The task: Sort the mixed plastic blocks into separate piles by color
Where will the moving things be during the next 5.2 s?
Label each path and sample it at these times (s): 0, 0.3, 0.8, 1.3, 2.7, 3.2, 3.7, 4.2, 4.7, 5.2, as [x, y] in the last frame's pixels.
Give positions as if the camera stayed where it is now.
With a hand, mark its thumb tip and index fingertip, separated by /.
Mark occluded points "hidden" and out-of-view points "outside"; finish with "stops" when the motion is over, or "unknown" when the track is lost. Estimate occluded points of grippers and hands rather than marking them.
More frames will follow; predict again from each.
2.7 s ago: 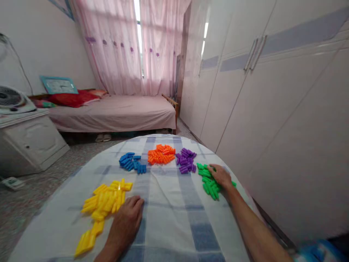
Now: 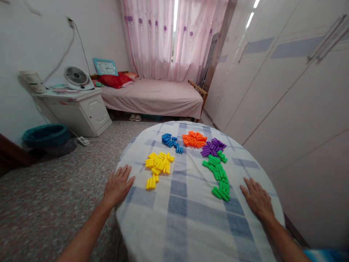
yellow plastic blocks: [158, 166] [159, 165] [183, 169] [183, 160] stops
purple plastic blocks: [213, 148] [213, 148] [213, 148] [213, 148] [198, 160] [196, 154] [197, 148] [197, 148] [204, 157] [198, 156]
orange plastic blocks: [194, 140] [194, 140] [194, 140] [194, 140] [190, 142] [190, 146] [193, 150] [189, 147] [189, 147] [197, 150]
blue plastic blocks: [171, 142] [171, 142] [171, 142] [171, 142] [171, 142] [171, 142] [171, 142] [175, 148] [188, 154] [186, 151]
left hand: [132, 178]/[130, 168] [145, 170]/[146, 163] [179, 160]/[178, 156] [166, 147]/[166, 145] [167, 148]/[168, 147] [168, 148]/[168, 146] [168, 147]/[169, 145] [165, 147]/[163, 145] [167, 147]/[167, 146] [167, 148]/[167, 147]

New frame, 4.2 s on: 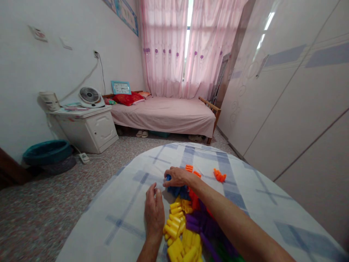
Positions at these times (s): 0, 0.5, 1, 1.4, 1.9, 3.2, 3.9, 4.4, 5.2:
yellow plastic blocks: [181, 231] [181, 231] [181, 231] [181, 231] [181, 231] outside outside outside outside
green plastic blocks: [229, 256] [229, 256] [229, 256] [229, 256] [229, 256] outside outside outside [218, 261]
purple plastic blocks: [204, 226] [224, 240] [210, 217] [210, 217] [221, 255] outside [220, 246] [217, 244] [208, 225]
orange plastic blocks: [195, 191] [195, 191] [209, 191] [211, 200] [207, 209] [215, 239] [215, 239] [215, 239] [212, 207]
blue plastic blocks: [176, 188] [194, 208] [191, 199] [189, 201] [187, 230] [189, 249] outside [195, 259] [199, 243]
left hand: [158, 191]/[156, 184] [160, 192]/[161, 186] [161, 192]/[162, 186] [162, 192]/[164, 187] [166, 192]/[169, 190] outside outside outside/[180, 257] [191, 242]/[180, 219]
right hand: [163, 187]/[165, 178] [210, 213]/[198, 198] [200, 166]/[197, 163] [183, 187]/[181, 183] [205, 230]/[195, 217] outside outside outside [238, 233]/[233, 219]

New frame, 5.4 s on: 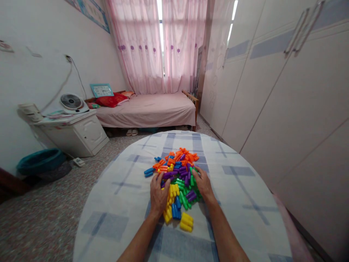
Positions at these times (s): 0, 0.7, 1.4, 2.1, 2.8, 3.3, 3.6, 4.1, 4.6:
yellow plastic blocks: [172, 199] [169, 205] [173, 198] [168, 192] [167, 199] [163, 201] [166, 205] [175, 213] [182, 217]
green plastic blocks: [185, 192] [186, 192] [186, 186] [184, 187] [191, 186] [187, 195] [191, 203] [197, 215] [198, 215]
purple plastic blocks: [180, 175] [172, 177] [176, 175] [174, 172] [175, 182] [173, 188] [174, 192] [177, 191] [174, 184]
orange plastic blocks: [180, 158] [179, 159] [179, 159] [177, 157] [176, 159] [179, 171] [175, 173] [178, 177] [179, 173]
blue plastic blocks: [173, 186] [175, 214] [178, 216] [167, 166] [167, 164] [165, 169] [160, 168] [177, 227] [178, 228]
left hand: [168, 180]/[164, 173] [156, 187]/[153, 177] [174, 205]/[171, 185] [160, 180]/[160, 171] [164, 150]/[168, 149] [171, 155]/[176, 156] [162, 177]/[166, 174] [161, 184]/[158, 175] [164, 174]/[168, 170]
right hand: [194, 170]/[193, 167] [190, 198]/[193, 181] unknown

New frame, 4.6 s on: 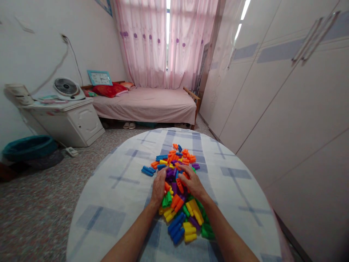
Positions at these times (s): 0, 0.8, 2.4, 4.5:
yellow plastic blocks: [180, 215] [186, 217] [177, 190] [168, 164]
green plastic blocks: [196, 215] [191, 199] [189, 184] [177, 180]
purple plastic blocks: [173, 182] [173, 186] [173, 176] [172, 172]
orange plastic blocks: [179, 171] [175, 177] [176, 161] [176, 163]
blue plastic blocks: [176, 226] [176, 226] [168, 174] [167, 188]
left hand: [164, 171]/[168, 167] [168, 232]/[164, 193] [169, 194]/[172, 182] unknown
right hand: [179, 175]/[178, 167] [197, 240]/[202, 205] [176, 197]/[178, 182] [175, 146]/[171, 149]

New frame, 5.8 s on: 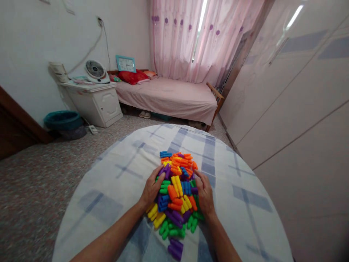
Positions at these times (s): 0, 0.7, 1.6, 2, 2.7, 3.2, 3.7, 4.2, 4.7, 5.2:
yellow plastic blocks: [173, 193] [161, 206] [161, 204] [161, 204] [151, 209] [162, 195] [175, 176] [180, 176] [175, 166] [175, 188]
green plastic blocks: [177, 224] [173, 232] [184, 232] [184, 232] [194, 229] [180, 219] [185, 202] [187, 209] [194, 192] [179, 216]
purple plastic blocks: [174, 204] [166, 214] [165, 221] [165, 221] [162, 199] [170, 192] [184, 178] [185, 183] [179, 176] [176, 184]
orange plastic blocks: [181, 176] [179, 180] [182, 181] [182, 181] [183, 179] [185, 173] [188, 168] [188, 168] [185, 165] [182, 168]
blue plastic blocks: [173, 191] [165, 189] [170, 186] [170, 186] [161, 179] [169, 185] [174, 173] [178, 180] [171, 163] [173, 187]
left hand: [164, 173]/[165, 166] [154, 169]/[156, 160] [108, 245]/[113, 215] [107, 247]/[113, 215] [108, 248]/[113, 216] [131, 212]/[134, 192] [170, 187]/[165, 174] [171, 186]/[172, 175] [163, 183]/[170, 174] [158, 180]/[167, 175]
right hand: [198, 178]/[194, 171] [181, 181]/[181, 168] outside/[208, 244] outside/[200, 236] [158, 211]/[156, 192] [192, 194]/[196, 179] [196, 195]/[195, 186] [202, 189]/[201, 181] [173, 184]/[177, 173] [172, 238]/[182, 207]

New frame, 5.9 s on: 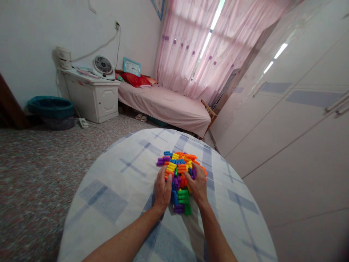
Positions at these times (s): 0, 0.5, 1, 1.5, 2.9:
yellow plastic blocks: [173, 167] [180, 178] [181, 177] [174, 183] [181, 175]
purple plastic blocks: [180, 180] [182, 181] [189, 181] [183, 182] [185, 185]
orange plastic blocks: [185, 164] [187, 168] [193, 170] [186, 171] [193, 173]
blue plastic blocks: [174, 182] [173, 183] [174, 185] [164, 194] [177, 186]
left hand: [169, 174]/[167, 166] [168, 174]/[168, 167] [174, 170]/[173, 163] [195, 153]/[190, 150] [172, 209]/[176, 178]
right hand: [188, 172]/[192, 163] [209, 186]/[209, 181] stops

